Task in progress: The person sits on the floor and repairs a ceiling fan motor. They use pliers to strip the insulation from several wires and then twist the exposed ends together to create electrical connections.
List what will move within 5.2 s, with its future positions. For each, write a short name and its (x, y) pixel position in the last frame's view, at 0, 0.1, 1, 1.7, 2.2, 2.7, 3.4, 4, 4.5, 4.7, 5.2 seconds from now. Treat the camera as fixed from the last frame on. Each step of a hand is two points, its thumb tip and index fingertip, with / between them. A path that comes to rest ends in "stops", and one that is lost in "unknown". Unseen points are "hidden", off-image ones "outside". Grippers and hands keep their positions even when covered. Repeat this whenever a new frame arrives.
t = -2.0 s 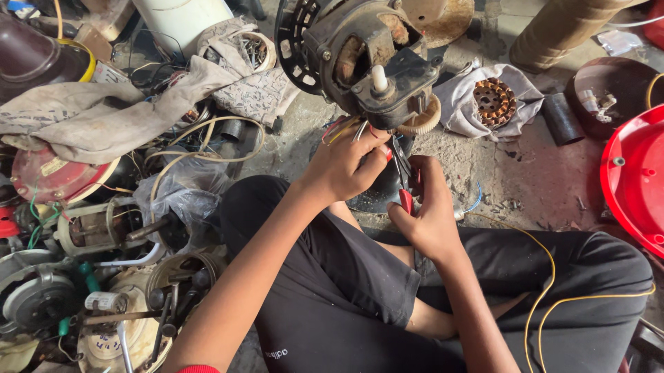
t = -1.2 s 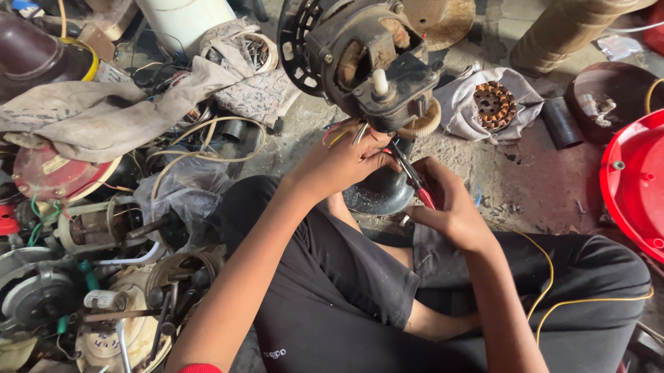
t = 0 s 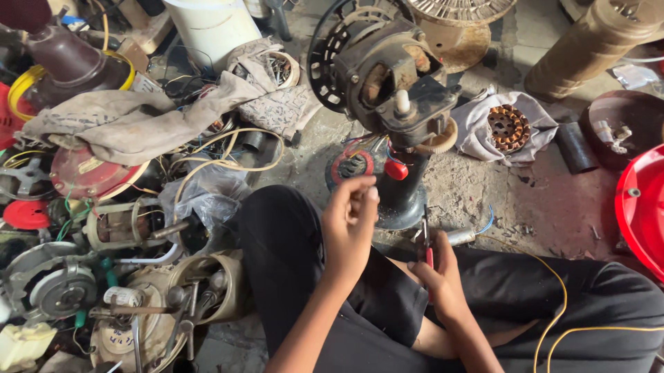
black table fan with exposed motor: (392, 114) (392, 114) (392, 114) (381, 265) (534, 195) (486, 204) (455, 216) (386, 132) (375, 109) (376, 105) (367, 99)
red-handled pliers: (426, 243) (416, 248) (414, 252) (501, 297) (501, 297) (501, 297) (501, 297) (501, 297) (471, 272) (447, 303) (442, 262)
left hand: (379, 197)/(377, 184) (374, 179)/(370, 170) (361, 116)/(317, 96) (252, 291)/(246, 280) (330, 193)/(346, 186) (327, 181)/(332, 186) (318, 183)/(321, 183) (427, 36)/(357, 51) (351, 3)/(307, 21) outside/(317, 28) (295, 153)/(277, 132)
right hand: (411, 266)/(417, 238) (404, 272)/(412, 242) (404, 267)/(422, 237) (436, 188)/(404, 186) (573, 263)/(603, 205) (517, 231)/(551, 197) (544, 200)/(525, 192) (403, 168)/(371, 162) (421, 243)/(435, 232) (399, 297)/(424, 240) (428, 258)/(439, 226)

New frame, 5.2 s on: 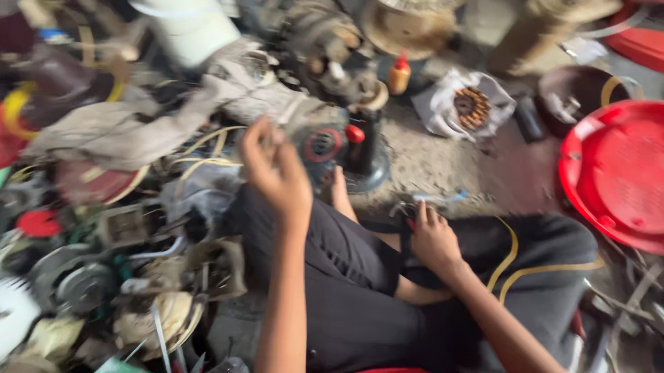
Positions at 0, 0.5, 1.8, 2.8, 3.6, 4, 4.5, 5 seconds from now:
red-handled pliers: (408, 221) (459, 275) (475, 263) (407, 216) (326, 134) (324, 144) (319, 145) (324, 89)
left hand: (280, 136)/(262, 117) (295, 180)/(301, 173) (346, 120)/(342, 114) (344, 120)/(338, 116) (347, 105)/(336, 101) (344, 101)/(337, 97) (348, 118)/(345, 114) (364, 113)/(363, 112)
right hand: (415, 232)/(424, 202) (465, 290)/(444, 272) (503, 293)/(483, 260) (442, 246)/(445, 222) (379, 202)/(389, 174) (368, 213)/(377, 182) (372, 209)/(384, 180) (373, 187)/(392, 153)

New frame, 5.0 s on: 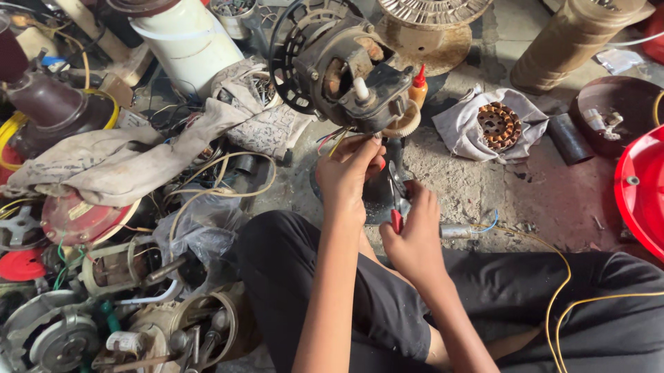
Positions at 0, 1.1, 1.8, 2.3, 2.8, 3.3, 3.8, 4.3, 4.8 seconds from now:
red-handled pliers: (397, 201) (406, 179) (408, 169) (406, 174) (410, 192) (401, 208) (393, 214) (397, 219) (392, 214)
left hand: (376, 140)/(375, 139) (378, 157)/(377, 143) (379, 140)/(372, 144) (386, 165)/(371, 143) (398, 168)/(367, 146) (355, 163)/(355, 154) (351, 129)/(347, 123) (348, 131)/(352, 131) (345, 146)/(338, 139)
right hand: (391, 222)/(410, 183) (403, 199)/(411, 170) (406, 191)/(415, 153) (407, 198)/(408, 167) (395, 214)/(395, 192) (389, 228)/(388, 210) (382, 235)/(380, 216) (382, 234)/(390, 208) (377, 236)/(379, 217)

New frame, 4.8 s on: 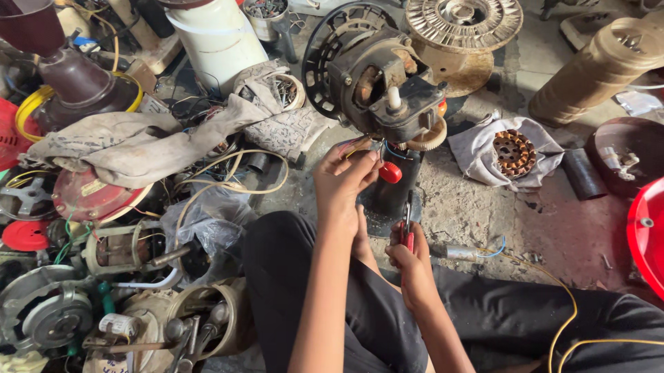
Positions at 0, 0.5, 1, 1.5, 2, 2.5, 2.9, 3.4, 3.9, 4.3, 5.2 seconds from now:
red-handled pliers: (408, 228) (405, 232) (410, 233) (408, 233) (442, 224) (439, 168) (437, 160) (433, 162) (417, 195) (413, 189) (429, 184)
left hand: (371, 156)/(364, 148) (379, 151)/(383, 149) (381, 143)/(385, 147) (386, 146)/(388, 143) (393, 150)/(388, 149) (393, 150)/(391, 147) (392, 152)/(392, 149) (396, 148)/(392, 147) (403, 149)/(397, 147) (400, 152)/(393, 150) (404, 169)/(397, 139)
right hand: (391, 249)/(394, 230) (389, 250)/(394, 225) (390, 251)/(398, 227) (387, 251)/(398, 219) (411, 229)/(424, 216) (403, 165)/(423, 150) (408, 159)/(422, 148) (410, 162)/(425, 151) (393, 215)/(420, 190) (393, 207)/(420, 180) (423, 212)/(432, 183)

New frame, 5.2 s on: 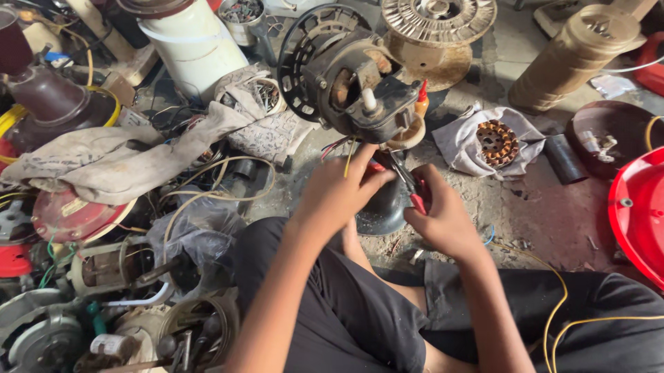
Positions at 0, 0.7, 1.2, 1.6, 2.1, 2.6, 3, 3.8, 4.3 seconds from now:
red-handled pliers: (411, 184) (410, 187) (425, 194) (462, 222) (450, 227) (450, 227) (450, 227) (429, 245) (381, 206)
bunch of colored motor lead wires: (342, 152) (344, 151) (342, 152) (342, 163) (347, 151) (344, 143) (347, 151) (362, 153) (370, 159)
left hand: (387, 170)/(379, 140) (384, 170)/(376, 159) (397, 156)/(394, 150) (404, 175)/(384, 159) (310, 206)/(312, 199) (336, 145)/(334, 137) (335, 164)/(336, 164) (372, 163)/(375, 159) (384, 168)/(385, 162)
right hand: (409, 211)/(416, 182) (406, 217)/(406, 183) (405, 212)/(412, 195) (450, 235)/(473, 221) (396, 182)/(402, 169) (440, 204)/(461, 187) (468, 256)/(477, 201) (422, 255)/(419, 219) (384, 224)/(403, 191)

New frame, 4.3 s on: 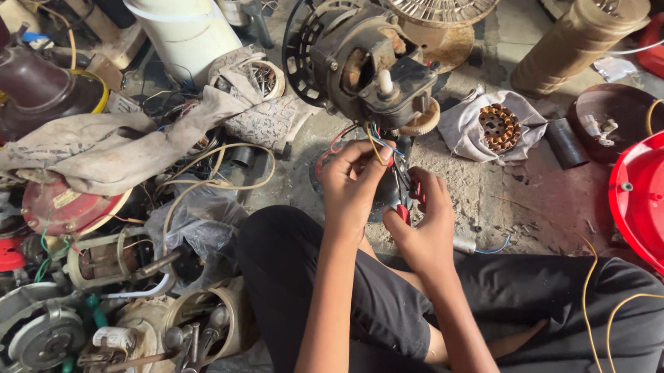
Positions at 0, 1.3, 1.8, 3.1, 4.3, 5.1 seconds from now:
red-handled pliers: (404, 193) (398, 183) (398, 174) (403, 173) (437, 191) (428, 178)
bunch of colored motor lead wires: (373, 143) (369, 139) (370, 138) (357, 132) (355, 133) (357, 127)
right hand: (390, 210)/(408, 175) (393, 208)/(416, 163) (399, 201)/(418, 150) (398, 200)/(410, 169) (407, 212)/(403, 179) (397, 207)/(399, 179)

